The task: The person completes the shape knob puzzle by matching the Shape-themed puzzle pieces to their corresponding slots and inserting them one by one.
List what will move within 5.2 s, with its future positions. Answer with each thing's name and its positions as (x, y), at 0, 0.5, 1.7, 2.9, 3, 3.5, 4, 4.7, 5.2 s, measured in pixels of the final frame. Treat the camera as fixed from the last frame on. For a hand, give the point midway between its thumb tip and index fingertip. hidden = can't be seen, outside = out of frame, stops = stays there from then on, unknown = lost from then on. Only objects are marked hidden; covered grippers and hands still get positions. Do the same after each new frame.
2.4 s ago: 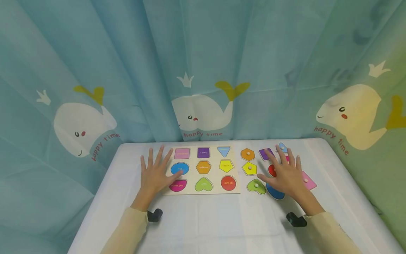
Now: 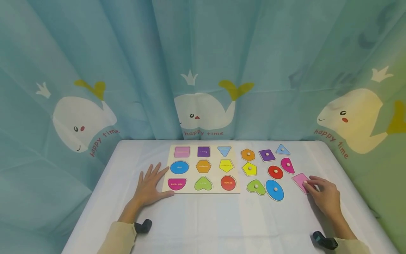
pink rectangle puzzle piece: (304, 183) (305, 172) (241, 142) (186, 151) (185, 152) (182, 153) stops
right hand: (306, 183) (307, 172) (244, 142) (187, 150) (186, 151) (182, 151) (182, 152) (183, 151) (200, 148)

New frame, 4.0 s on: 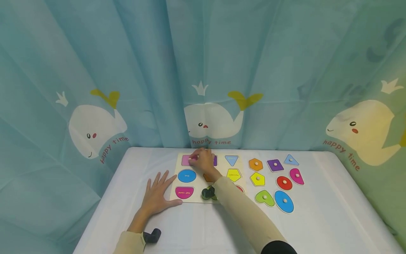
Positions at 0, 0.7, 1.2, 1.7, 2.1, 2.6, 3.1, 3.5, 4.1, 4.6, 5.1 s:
purple square puzzle piece: (275, 165) (275, 165) (275, 165) (275, 165) (275, 165) (275, 165) (275, 165) (275, 165) (276, 165) (275, 163) (263, 158)
right hand: (189, 160) (190, 158) (208, 156) (241, 153) (266, 154) (276, 160) (277, 163) (276, 164) (276, 165) (275, 163) (264, 159)

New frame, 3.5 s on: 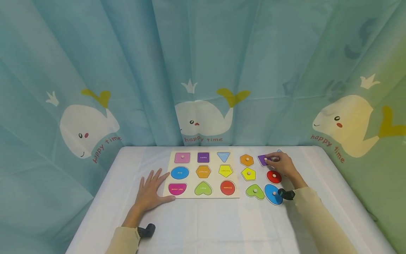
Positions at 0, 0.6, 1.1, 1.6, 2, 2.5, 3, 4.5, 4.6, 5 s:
purple square puzzle piece: (265, 160) (265, 160) (265, 158) (253, 154) (238, 152) (219, 152) (206, 157) stops
right hand: (266, 160) (266, 160) (265, 158) (254, 154) (238, 153) (219, 153) (206, 156) (203, 158) stops

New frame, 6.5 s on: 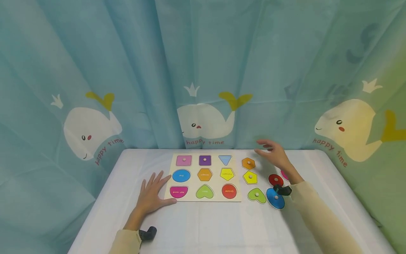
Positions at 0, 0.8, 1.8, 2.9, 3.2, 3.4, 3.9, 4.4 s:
light blue triangle puzzle piece: (282, 160) (282, 160) (282, 159) (282, 159) (280, 158) (278, 157) (264, 153) (248, 151)
right hand: (257, 146) (283, 153) (284, 159) (285, 160) (283, 158) (280, 157) (267, 154) (251, 152)

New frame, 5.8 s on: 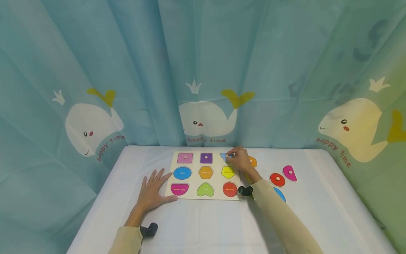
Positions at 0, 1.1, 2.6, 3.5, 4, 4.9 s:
right hand: (227, 158) (226, 157) (276, 173) (276, 195) (277, 196) (278, 192)

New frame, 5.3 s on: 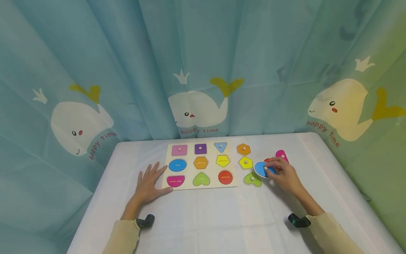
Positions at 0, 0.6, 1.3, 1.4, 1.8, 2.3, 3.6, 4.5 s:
blue oval puzzle piece: (265, 169) (250, 155) (229, 150) (226, 149) (208, 150) (187, 157) (177, 165) (178, 166)
right hand: (266, 170) (251, 155) (229, 150) (226, 150) (208, 150) (186, 157) (177, 165) (177, 166)

